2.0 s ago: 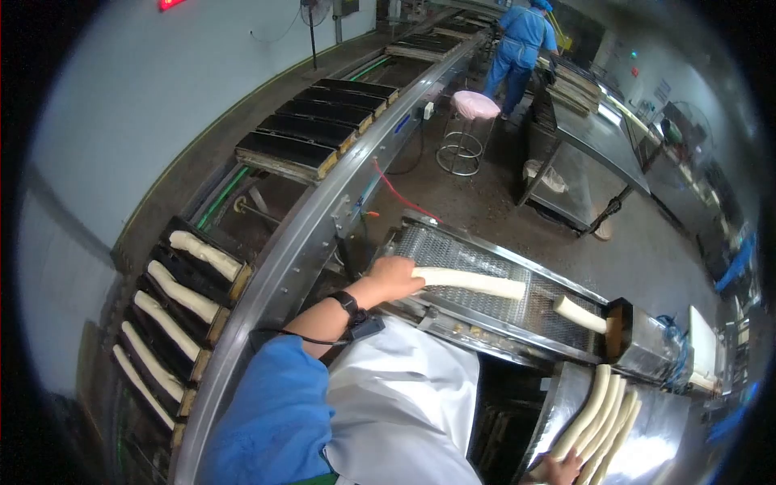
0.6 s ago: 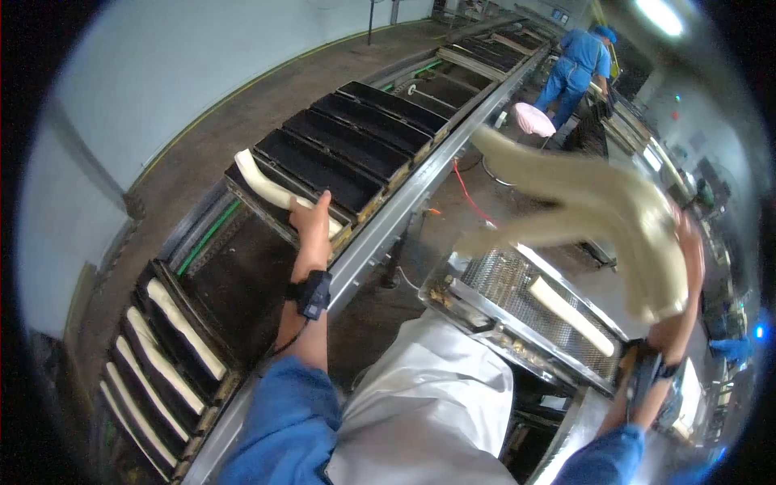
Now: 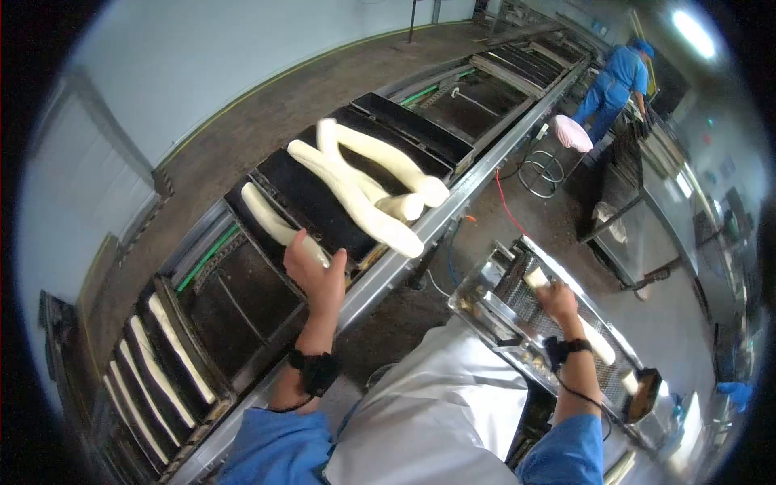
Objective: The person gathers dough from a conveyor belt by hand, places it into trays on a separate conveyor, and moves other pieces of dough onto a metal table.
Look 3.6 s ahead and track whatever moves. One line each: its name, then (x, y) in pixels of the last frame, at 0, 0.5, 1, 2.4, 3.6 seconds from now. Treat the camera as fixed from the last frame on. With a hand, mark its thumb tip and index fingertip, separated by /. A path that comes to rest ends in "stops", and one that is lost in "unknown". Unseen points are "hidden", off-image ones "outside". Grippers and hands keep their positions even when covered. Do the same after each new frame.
bunch of three dough logs: (361, 186) (372, 172) (357, 174) (388, 135) (450, 87)
dough log: (572, 315) (597, 223) (474, 71) stops
dough log: (630, 383) (630, 383) hidden (620, 220) (724, 202)
left hand: (337, 253)/(302, 232) (388, 213)/(371, 188) (330, 204)/(318, 196) (406, 178)/(378, 168) (422, 113)/(415, 92)
right hand: (540, 292)/(551, 288) (603, 203)/(603, 201) (613, 131)/(606, 100) (600, 201)/(600, 195) (717, 195)/(722, 190)

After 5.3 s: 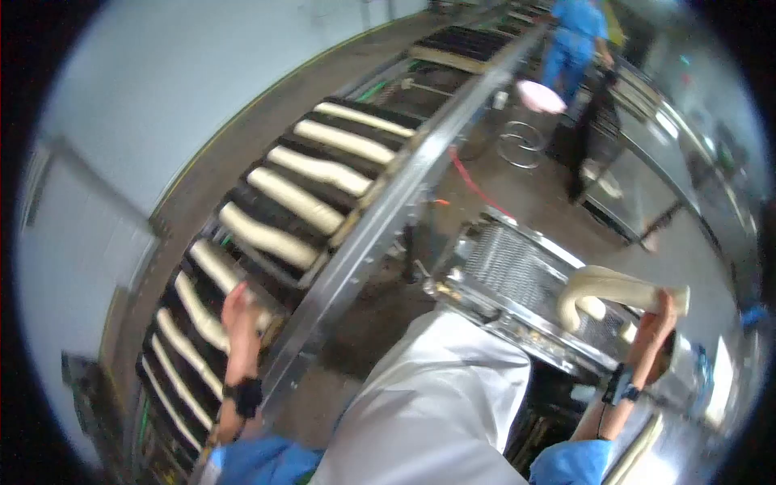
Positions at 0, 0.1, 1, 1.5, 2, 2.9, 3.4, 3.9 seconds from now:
dough log: hidden hidden outside outside outside outside outside (656, 483)
dough log: (616, 287) (646, 308) (647, 483) outside outside (630, 479) outside (639, 480)
dough log: (594, 308) (594, 308) (594, 308) (594, 308) (634, 350) (599, 348) (707, 210) (47, 342)
left hand: (256, 309)/(245, 285) (255, 308)/(256, 281) (543, 362)/(560, 352) (504, 345)/(519, 335) (599, 340)/(616, 312) (550, 347)/(543, 328) (646, 135)/(612, 101) (368, 190)/(363, 169)
right hand: (660, 298)/(666, 293) (694, 346)/(693, 340) (638, 482)/(659, 478) outside outside outside outside (668, 482)/(663, 467)

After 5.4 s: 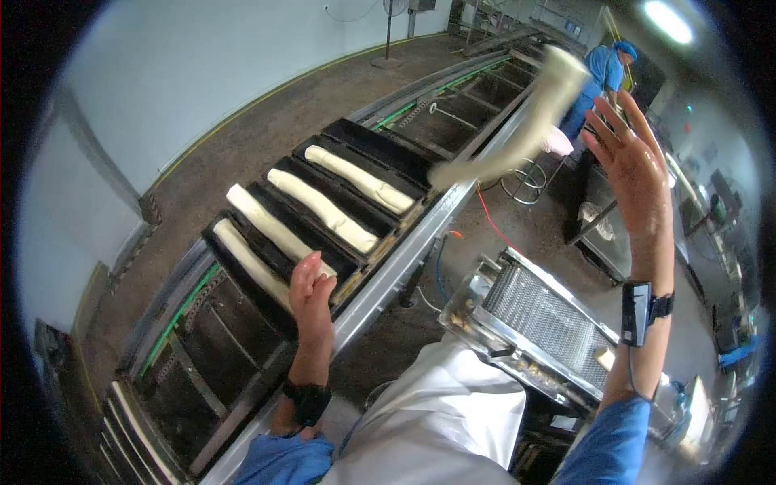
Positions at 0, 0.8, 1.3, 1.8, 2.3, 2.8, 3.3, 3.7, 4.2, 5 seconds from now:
dough log: (276, 233) (245, 254) (242, 284) hidden hidden hidden hidden hidden hidden hidden
dough log: (359, 179) (359, 179) (325, 206) (299, 264) hidden hidden hidden hidden hidden hidden
dough log: (527, 133) (400, 158) (400, 158) (400, 158) hidden hidden hidden hidden hidden hidden
dough log: (605, 359) (605, 359) (593, 325) (620, 432) (620, 471) stops
dough log: hidden hidden hidden (650, 354) (650, 354) (650, 354) (631, 355) (622, 416) (624, 469) (624, 469)
left hand: (327, 279)/(315, 256) (270, 251)/(251, 255) (343, 250)/(336, 234) (438, 271)/(448, 264) (445, 271)/(451, 258) (443, 273)/(451, 260) (443, 273)/(449, 260) (441, 275)/(448, 262) (449, 278)/(454, 265) (443, 274)/(449, 263)
right hand: (630, 134)/(613, 107) (564, 327)/(570, 309) (560, 308)/(569, 298) (611, 471)/(609, 473) (595, 446)/(609, 449) (611, 385)/(630, 381) (582, 341)/(584, 332) (611, 457)/(613, 460) (596, 453)/(602, 451) (613, 407)/(625, 410)

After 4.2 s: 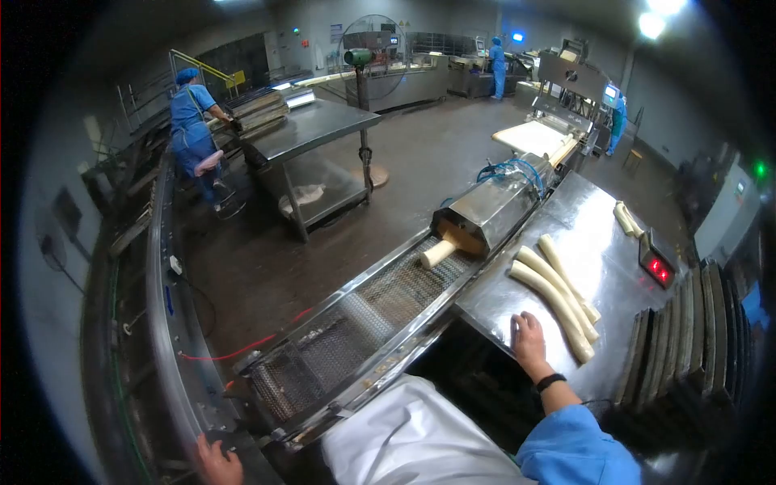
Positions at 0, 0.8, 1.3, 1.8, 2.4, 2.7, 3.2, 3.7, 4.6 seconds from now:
dough log: (439, 252) (439, 252) (404, 279) (422, 296) (548, 310) stops
dough log: hidden hidden hidden hidden (440, 256) (440, 256) (428, 263) (424, 276) (526, 310)
right hand: (516, 327)/(517, 319) (467, 294)/(480, 274) (369, 318)/(357, 306) (448, 293)/(452, 280) (539, 334)/(537, 327) (462, 310)/(454, 295) (399, 298)/(390, 282) (431, 306)/(428, 293) (543, 328)/(544, 322)

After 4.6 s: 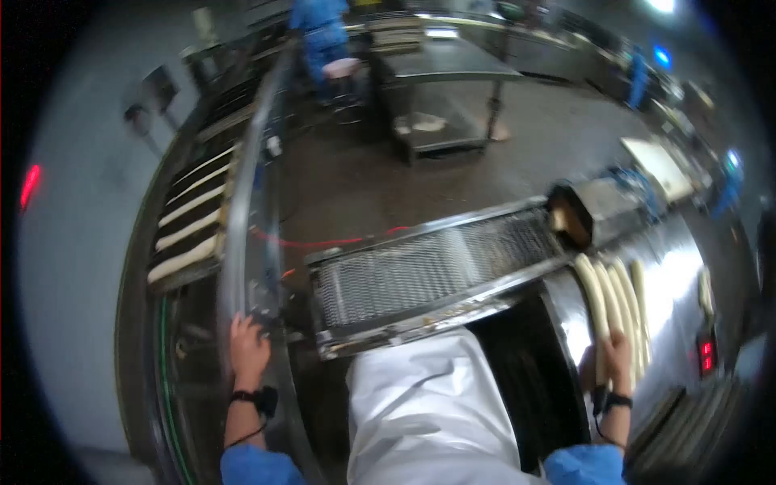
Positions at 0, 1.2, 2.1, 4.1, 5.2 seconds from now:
dough log: (559, 219) (559, 219) (559, 219) (169, 225) (154, 350)
dough log: hidden hidden hidden (512, 234) (445, 252)
left hand: (261, 340)/(259, 330) (254, 338)/(251, 330) (306, 304)/(297, 290) (170, 224)/(169, 222) (422, 280)/(417, 260)
right hand: (605, 340)/(608, 335) (614, 345)/(645, 324) (612, 365)/(640, 349) (599, 372)/(620, 346) (598, 368)/(618, 348)

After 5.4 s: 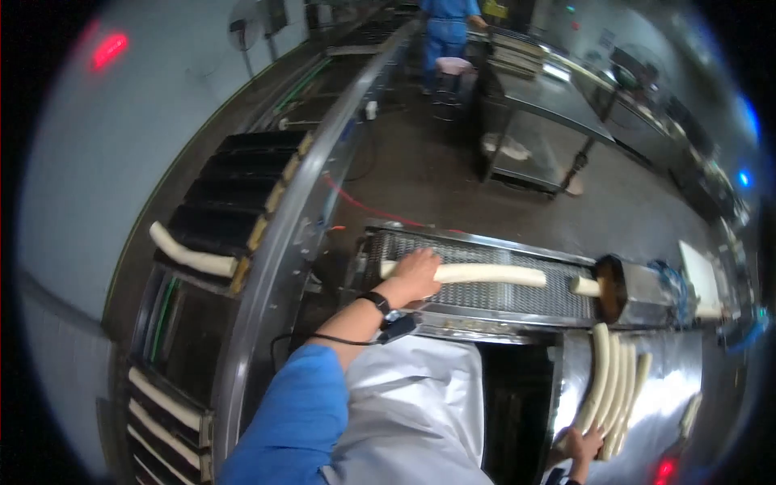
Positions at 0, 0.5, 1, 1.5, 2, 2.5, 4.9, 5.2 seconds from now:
dough log: (621, 388) (621, 388) (621, 388) (603, 375) (278, 174) (219, 216) hidden hidden
dough log: (611, 384) (611, 384) (611, 384) (589, 373) (272, 187) (205, 248) hidden hidden
dough log: (599, 380) (599, 380) (599, 380) (575, 379) (269, 200) (203, 274) hidden hidden
dough log: (190, 256) (190, 256) (165, 323) (176, 351) (136, 342) (136, 342) hidden hidden
dough log: (467, 273) (344, 235) (144, 319) (144, 319) (127, 333) (147, 321) hidden hidden
dough log: (586, 286) (586, 286) (586, 286) (586, 286) (586, 286) (475, 261) (617, 416) (617, 416)
dough log: hidden hidden hidden hidden hidden (548, 298) hidden (565, 292)
left hand: (436, 281)/(436, 265) (338, 202)/(350, 195) (172, 302)/(172, 307) (182, 332)/(175, 350) (189, 315)/(179, 312) (176, 293)/(165, 305) unknown
right hand: (570, 433)/(597, 420) (576, 421)/(600, 417) (572, 422)/(593, 419) (578, 365)/(590, 353) (272, 184)/(282, 147) (390, 257)/(391, 234) unknown

